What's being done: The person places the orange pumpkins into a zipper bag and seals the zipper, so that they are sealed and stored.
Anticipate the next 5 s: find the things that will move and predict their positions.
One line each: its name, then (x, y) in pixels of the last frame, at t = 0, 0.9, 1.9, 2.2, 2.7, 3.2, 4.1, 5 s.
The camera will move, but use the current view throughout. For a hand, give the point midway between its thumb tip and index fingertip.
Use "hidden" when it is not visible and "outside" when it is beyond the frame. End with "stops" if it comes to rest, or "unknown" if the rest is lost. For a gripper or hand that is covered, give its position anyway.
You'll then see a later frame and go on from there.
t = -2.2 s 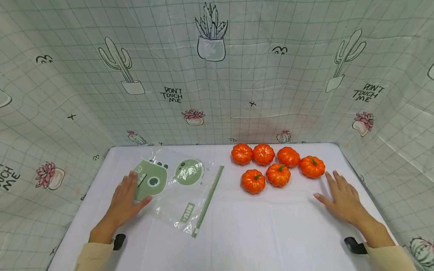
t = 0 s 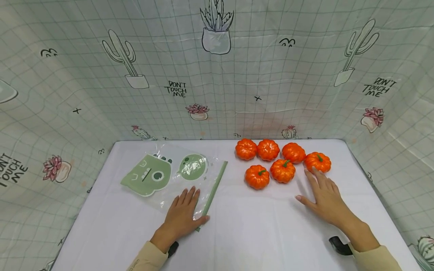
small orange pumpkin: (257, 177) (257, 177) (257, 177) (257, 177) (257, 177) (257, 177) (256, 175) (248, 179)
left hand: (205, 202) (202, 208) stops
right hand: (300, 183) (296, 185) (294, 187) (292, 189) (288, 187) (274, 184) (261, 179) (250, 179)

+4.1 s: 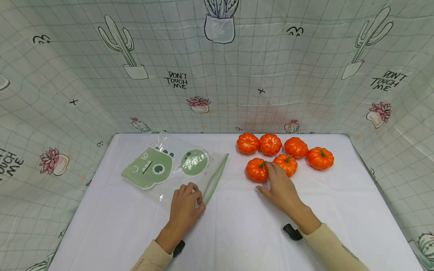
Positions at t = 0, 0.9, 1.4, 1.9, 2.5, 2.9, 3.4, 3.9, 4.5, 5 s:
small orange pumpkin: (258, 170) (250, 174) (236, 182) (224, 186) (221, 186) (219, 186) (219, 186) (214, 183) (208, 181) (206, 181)
left hand: (201, 202) (202, 201) (202, 200) (203, 198) (206, 198) (208, 197) stops
right hand: (262, 175) (251, 174) (238, 183) (227, 186) (222, 186) (219, 185) (222, 185) (219, 183) (215, 181) (225, 182)

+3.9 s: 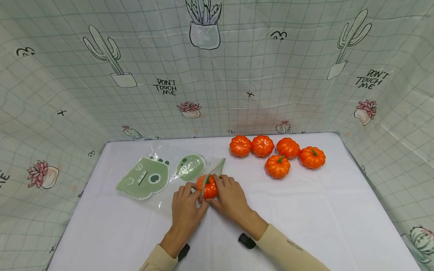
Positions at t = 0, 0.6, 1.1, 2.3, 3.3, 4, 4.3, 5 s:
small orange pumpkin: (207, 187) (200, 185) (192, 186) stops
small orange pumpkin: (277, 166) (277, 166) (277, 166) (277, 166) (275, 167) (252, 178) (240, 181) (222, 186)
right hand: (213, 187) (209, 185) (219, 186) (283, 167) (279, 167) (256, 178) (244, 182) (225, 186)

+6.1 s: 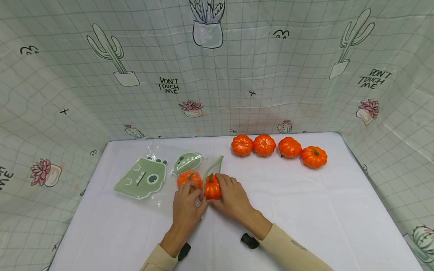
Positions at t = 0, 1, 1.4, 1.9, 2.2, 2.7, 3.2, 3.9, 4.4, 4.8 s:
small orange pumpkin: (213, 187) (206, 186) (202, 186) (197, 187) stops
right hand: (214, 186) (214, 186) (212, 187) (213, 188) (233, 178) (261, 174) (281, 173) (297, 169) (315, 160) (316, 156)

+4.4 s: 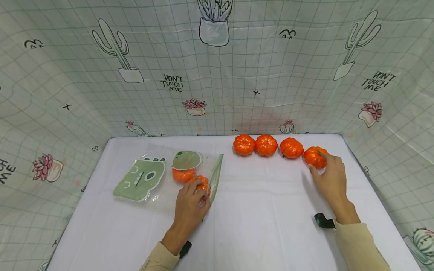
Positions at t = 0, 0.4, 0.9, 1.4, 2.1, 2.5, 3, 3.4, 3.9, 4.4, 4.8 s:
small orange pumpkin: (315, 157) (315, 157) (315, 157) (305, 165) (253, 182) (237, 184) (229, 184) (224, 184) (220, 183) (221, 183) (216, 181)
right hand: (317, 161) (318, 157) (316, 157) (306, 165) (255, 182) (239, 184) (231, 184) (225, 183) (221, 182) (224, 183) (220, 181)

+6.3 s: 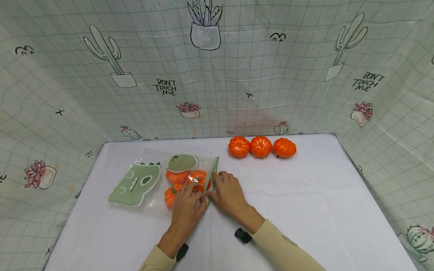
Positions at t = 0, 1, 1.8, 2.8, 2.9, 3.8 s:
small orange pumpkin: (284, 148) (284, 148) (284, 148) (283, 148) (283, 148) (280, 159)
right hand: (213, 182) (262, 165) (287, 153) (286, 148) (285, 148) (282, 160)

